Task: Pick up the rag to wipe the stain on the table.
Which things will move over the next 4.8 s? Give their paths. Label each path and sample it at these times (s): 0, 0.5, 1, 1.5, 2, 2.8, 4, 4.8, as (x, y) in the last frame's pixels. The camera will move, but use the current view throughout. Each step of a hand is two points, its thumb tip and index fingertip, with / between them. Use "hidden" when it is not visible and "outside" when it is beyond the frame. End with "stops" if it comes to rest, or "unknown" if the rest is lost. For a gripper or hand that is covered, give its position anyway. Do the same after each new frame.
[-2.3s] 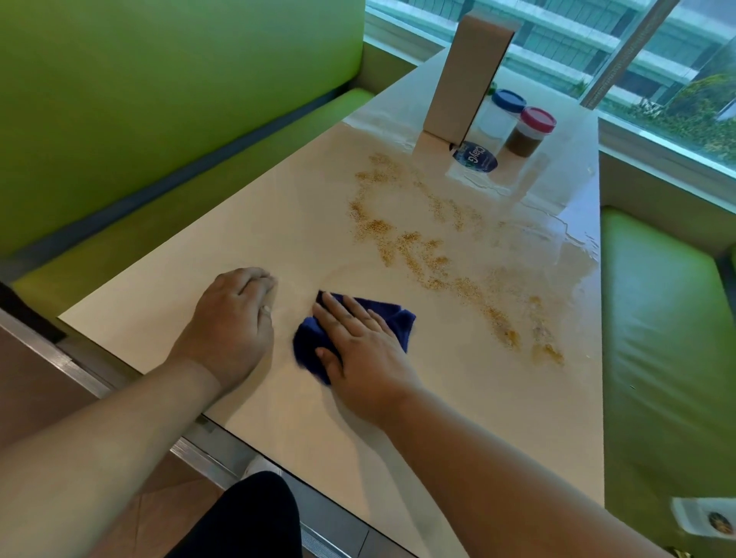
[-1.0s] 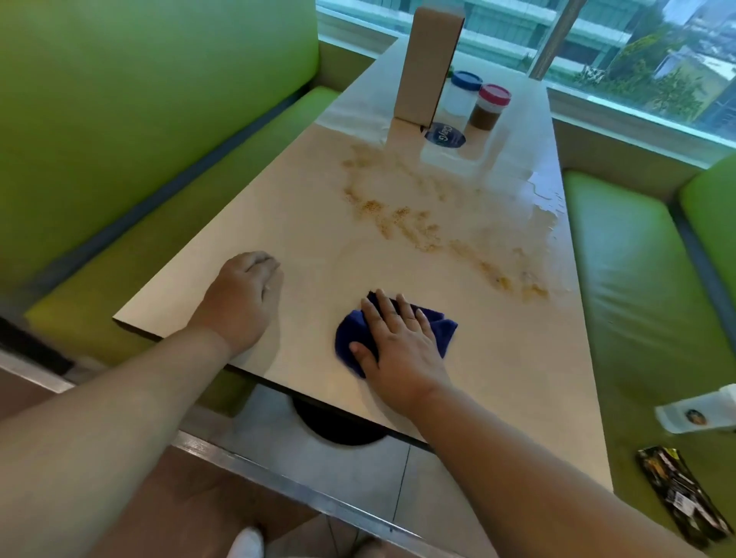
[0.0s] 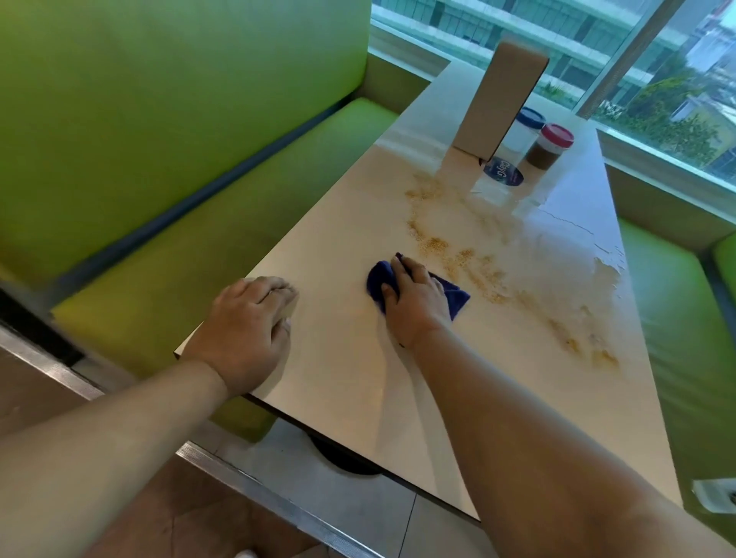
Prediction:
dark blue rag: (415, 290) (410, 285) (392, 303) (349, 309) (319, 315) (470, 450) (649, 417) (639, 379)
left hand: (288, 318)/(293, 295) (287, 318)/(292, 295) (280, 317)/(288, 295) (227, 334)/(235, 306) (208, 321)/(230, 304) (332, 321)/(343, 313) (541, 376)/(523, 345) (550, 382)/(514, 357)
right hand: (386, 280)/(395, 254) (379, 278)/(393, 250) (360, 300)/(368, 268) (316, 309)/(323, 271) (283, 316)/(289, 276) (439, 439)/(438, 389) (630, 408)/(623, 372) (622, 370)/(621, 340)

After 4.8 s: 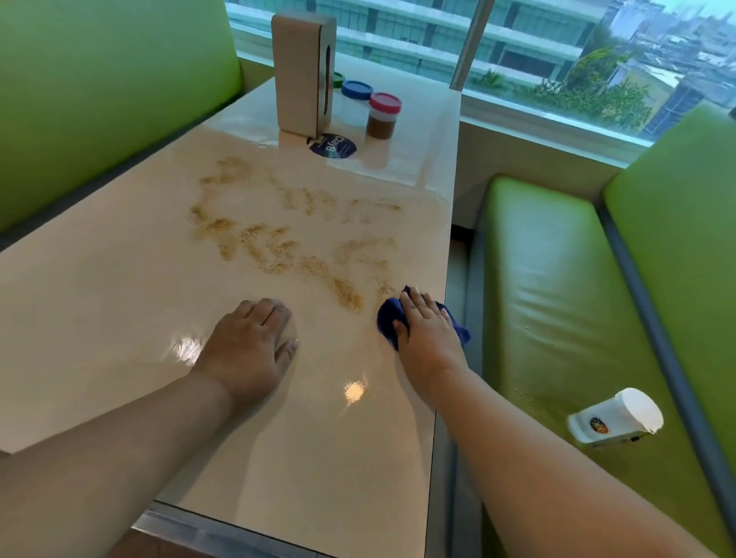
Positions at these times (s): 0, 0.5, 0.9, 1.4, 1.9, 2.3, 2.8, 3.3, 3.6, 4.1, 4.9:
dark blue rag: (421, 322) (411, 328) (411, 317) (417, 302) (429, 286) (425, 268) (416, 248) (412, 237) (422, 226) (416, 208) (417, 205)
left hand: (294, 340)/(282, 323) (293, 339)/(284, 321) (295, 338)/(287, 318) (300, 340)/(286, 316) (316, 320)/(285, 317) (313, 321)/(283, 320) (310, 325)/(288, 321) (312, 308)/(287, 299) (313, 286)/(231, 286) (312, 294)/(228, 286) (312, 293)/(223, 287)
right hand: (400, 316)/(406, 287) (387, 322)/(392, 291) (387, 310)/(388, 281) (393, 303)/(386, 273) (410, 290)/(396, 263) (407, 272)/(393, 246) (394, 246)/(388, 223) (389, 232)/(389, 212) (401, 224)/(399, 204) (395, 205)/(394, 188) (403, 209)/(389, 192)

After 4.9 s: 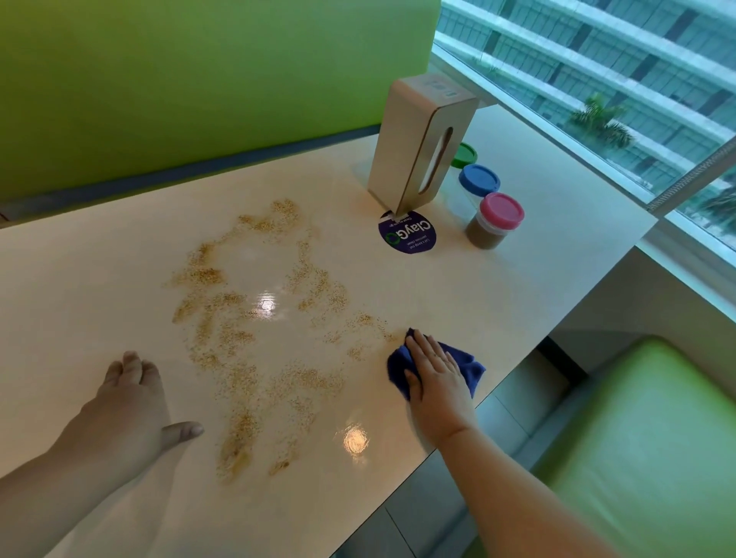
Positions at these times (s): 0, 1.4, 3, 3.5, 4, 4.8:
dark blue rag: (434, 368) (415, 353) hidden hidden hidden (403, 300)
right hand: (411, 363)/(412, 331) (391, 345)/(394, 314) unknown

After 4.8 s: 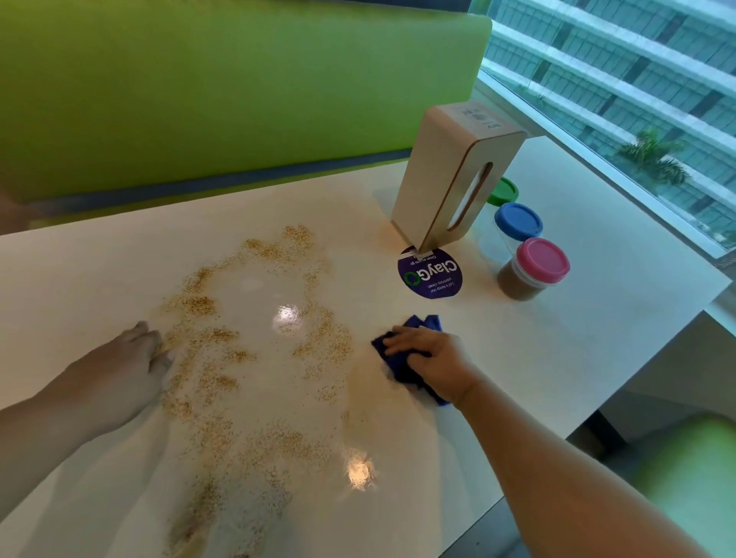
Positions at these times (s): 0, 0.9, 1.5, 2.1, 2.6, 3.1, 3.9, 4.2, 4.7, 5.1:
dark blue rag: (415, 356) (447, 361) (510, 337) (428, 411) (355, 450) (364, 420) (356, 453) (324, 492) (327, 526) (293, 538)
left hand: (169, 350)/(155, 331) (166, 360)/(138, 341) unknown
right hand: (411, 360)/(386, 352) (425, 369)/(425, 335) (485, 336)/(499, 313) (411, 415)/(415, 373) (340, 464)/(336, 413) (347, 431)/(345, 393) (345, 466)/(320, 422) (276, 504)/(285, 454) (288, 542)/(291, 481) (302, 477)/(287, 456)

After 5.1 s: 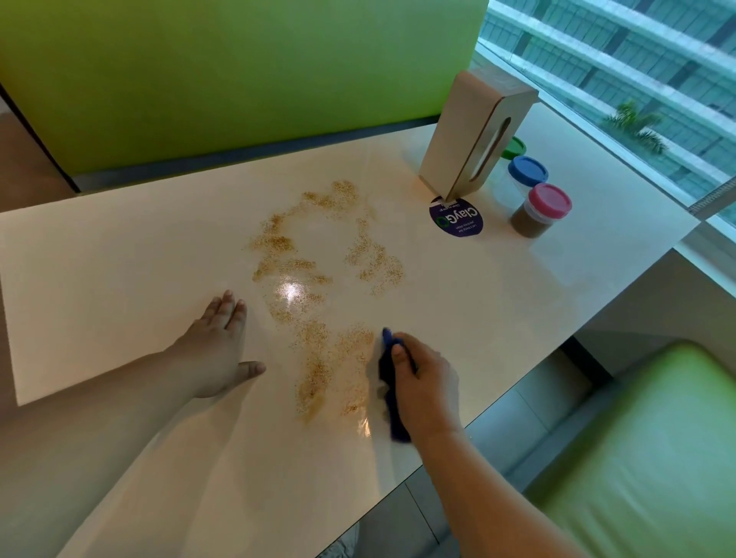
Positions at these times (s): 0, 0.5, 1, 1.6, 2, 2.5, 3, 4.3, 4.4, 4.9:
dark blue rag: (394, 383) (396, 368) (394, 377) (384, 336) (379, 333) (372, 331) (371, 315) (384, 418) (376, 430) (358, 441)
left hand: (269, 359)/(238, 296) (268, 360)/(239, 296) (268, 359)/(240, 296) (268, 359)/(239, 295) (270, 358)/(241, 294) (270, 359)/(240, 295) (270, 359)/(241, 294) (258, 387)/(226, 314) (255, 428)/(218, 338) (248, 457)/(215, 346)
right hand: (396, 344)/(382, 333) (367, 370)/(376, 331) (369, 389)/(366, 348) (358, 345)/(350, 310) (353, 342)/(346, 307) (347, 339)/(337, 306) (346, 321)/(340, 288) (345, 434)/(356, 380) (343, 450)/(348, 392) (334, 465)/(326, 412)

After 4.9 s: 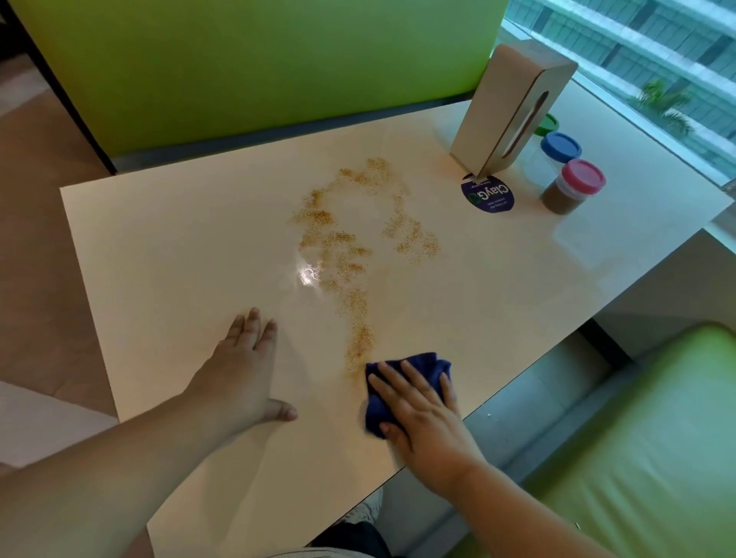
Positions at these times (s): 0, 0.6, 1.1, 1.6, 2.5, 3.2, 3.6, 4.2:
dark blue rag: (407, 395) (439, 398) (371, 406) (363, 434) (361, 372) (374, 326) (377, 308) (359, 318)
right hand: (385, 415)/(376, 369) (418, 414)/(404, 371) (349, 434)/(326, 389) (349, 472)/(318, 428) (336, 393)/(320, 352) (345, 339)/(341, 302) (355, 319)/(348, 284) (338, 331)/(327, 295)

